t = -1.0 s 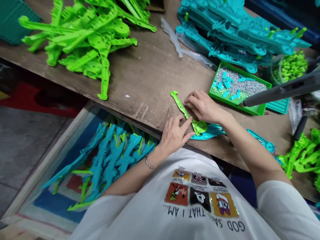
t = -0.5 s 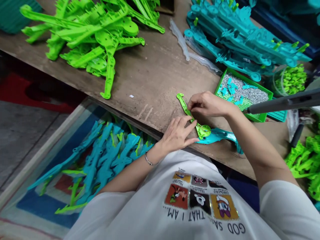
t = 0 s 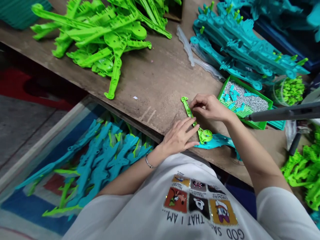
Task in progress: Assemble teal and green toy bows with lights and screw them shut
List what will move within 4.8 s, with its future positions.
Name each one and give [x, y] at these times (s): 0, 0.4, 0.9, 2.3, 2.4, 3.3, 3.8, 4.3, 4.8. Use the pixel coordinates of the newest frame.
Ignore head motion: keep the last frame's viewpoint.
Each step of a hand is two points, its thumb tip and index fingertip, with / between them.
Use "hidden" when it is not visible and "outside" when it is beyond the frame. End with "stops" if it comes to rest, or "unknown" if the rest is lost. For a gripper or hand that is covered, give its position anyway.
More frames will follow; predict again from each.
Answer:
green bow limb half: [193, 119] [192, 119] [193, 118] [193, 118] [193, 118] [192, 116] [195, 119] [196, 118] [203, 128]
translucent plastic blade insert: [208, 69] [208, 69] [208, 69] [208, 69] [208, 69] [208, 69] [208, 69] [203, 65] [194, 107]
left hand: [198, 145]/[199, 127] [198, 143]/[199, 126] [198, 143]/[199, 126] [199, 141]/[199, 126] [199, 142]/[199, 126] [198, 141]/[199, 127] [197, 141]/[200, 126] [197, 141]/[201, 125] [196, 119]/[191, 112]
right hand: [195, 109]/[190, 110] [192, 110]/[188, 111] [194, 110]/[187, 109] [192, 108]/[187, 103] [192, 108]/[187, 103] [194, 111]/[188, 105] [194, 110]/[189, 109] [212, 78]/[209, 82] [201, 123]/[198, 118]

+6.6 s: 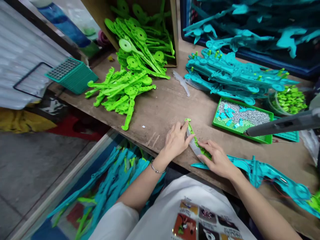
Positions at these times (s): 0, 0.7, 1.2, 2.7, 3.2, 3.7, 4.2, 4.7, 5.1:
green bow limb cover: hidden [156, 69] [163, 89] [196, 135] [191, 134] [193, 137] [198, 147] [199, 145] [199, 138]
left hand: [193, 135]/[188, 121] [170, 74]/[170, 75] [155, 83]/[146, 60] [190, 120]/[189, 119] [182, 112]/[188, 119] [188, 120]/[189, 119] [189, 119]/[189, 117] [192, 119]/[190, 120] [210, 150]/[204, 143]
right hand: [200, 155]/[196, 143] [200, 156]/[198, 142] [217, 141]/[216, 127] [201, 146]/[198, 136] [195, 146]/[193, 139] [195, 144]/[194, 138] [189, 141]/[191, 140] [190, 141]/[193, 139] [195, 139]/[194, 136]

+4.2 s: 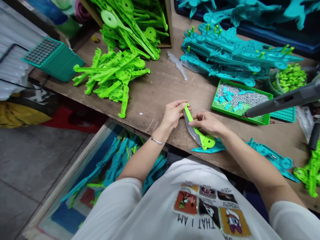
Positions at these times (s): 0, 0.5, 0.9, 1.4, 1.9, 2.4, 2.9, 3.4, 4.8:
teal toy bow body: [251, 147] [251, 147] [251, 147] [251, 152] [249, 149] [248, 143] [251, 138] [250, 135] [250, 135]
translucent plastic blade insert: [191, 129] [193, 129] [196, 124] [198, 121] [198, 120] [201, 119] [203, 114] [214, 118] [214, 118]
green bow limb cover: [197, 129] [197, 127] [196, 120] [198, 120] [198, 119] [201, 119] [202, 115] stops
gray electric screwdriver: [283, 101] [283, 101] [283, 101] [283, 101] [283, 101] [283, 101] [283, 101] [303, 98] [281, 89]
left hand: [187, 103]/[186, 102] [190, 103]/[188, 105] [208, 132]/[202, 127] [209, 129]/[201, 127] [214, 141]/[207, 132] [211, 129]/[204, 124] [212, 122]/[202, 118] [217, 105]/[218, 106] [241, 87]/[247, 85]
right hand: [188, 125]/[190, 124] [189, 125]/[192, 123] [194, 122]/[192, 120] [211, 140]/[207, 136] unknown

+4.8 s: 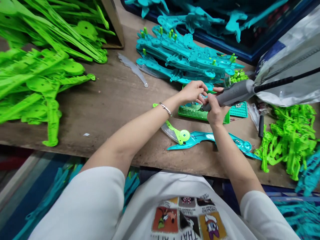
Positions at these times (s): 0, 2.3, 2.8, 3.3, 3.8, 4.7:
teal toy bow body: [214, 138] [214, 138] [214, 138] [202, 139] [191, 137] [191, 137]
translucent plastic blade insert: [167, 131] [167, 131] [167, 131] [161, 126] stops
gray electric screwdriver: [231, 95] hidden [226, 103] [220, 114] [220, 95] [201, 105]
left hand: [203, 92]/[207, 90] [184, 145]/[185, 130] [186, 146]/[176, 127] [186, 149]/[176, 135] [183, 148]/[191, 137] [186, 149]/[191, 138]

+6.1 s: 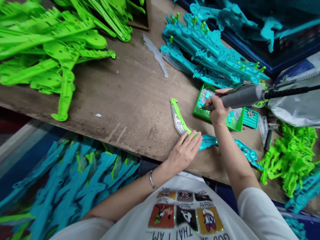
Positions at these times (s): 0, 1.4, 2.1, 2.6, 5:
teal toy bow body: [216, 141] [216, 141] [237, 152] hidden [195, 137]
translucent plastic blade insert: [177, 121] [177, 121] [167, 119] hidden [157, 122]
green bow limb cover: [182, 120] [182, 120] [170, 116] hidden [159, 119]
gray electric screwdriver: [238, 97] [190, 73] [253, 115] [256, 107] [256, 107]
green bow limb half: hidden hidden hidden [270, 163] [238, 151]
thin red wire with light: hidden hidden hidden [200, 153] [193, 175]
left hand: [195, 148]/[203, 139] [195, 148]/[202, 139] [179, 146]/[192, 135] unknown
right hand: [213, 95]/[216, 92] [165, 81]/[169, 80] [228, 126]/[238, 110] [267, 156]/[271, 154] [203, 185]/[198, 185]

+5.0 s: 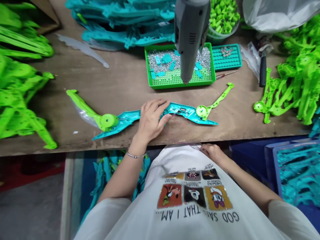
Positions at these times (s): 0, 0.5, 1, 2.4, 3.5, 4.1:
translucent plastic blade insert: [86, 116] [76, 109] stops
green bow limb cover: [90, 112] [82, 106] stops
green bow limb half: [215, 103] [215, 103] [214, 103] [208, 109] [201, 113] [204, 111]
thin red wire with light: [193, 145] [213, 108] [194, 101] [194, 101] [190, 107] [190, 109]
left hand: [170, 115]/[171, 103] [138, 127]/[154, 125] [212, 119]/[209, 119] [208, 123]/[206, 112] [206, 132]/[205, 113] [206, 130]/[205, 113]
right hand: [202, 150]/[199, 152] [227, 126]/[231, 124] [209, 113]/[210, 101] [209, 105]/[208, 94] [202, 109]/[200, 100] [208, 109]/[203, 97]

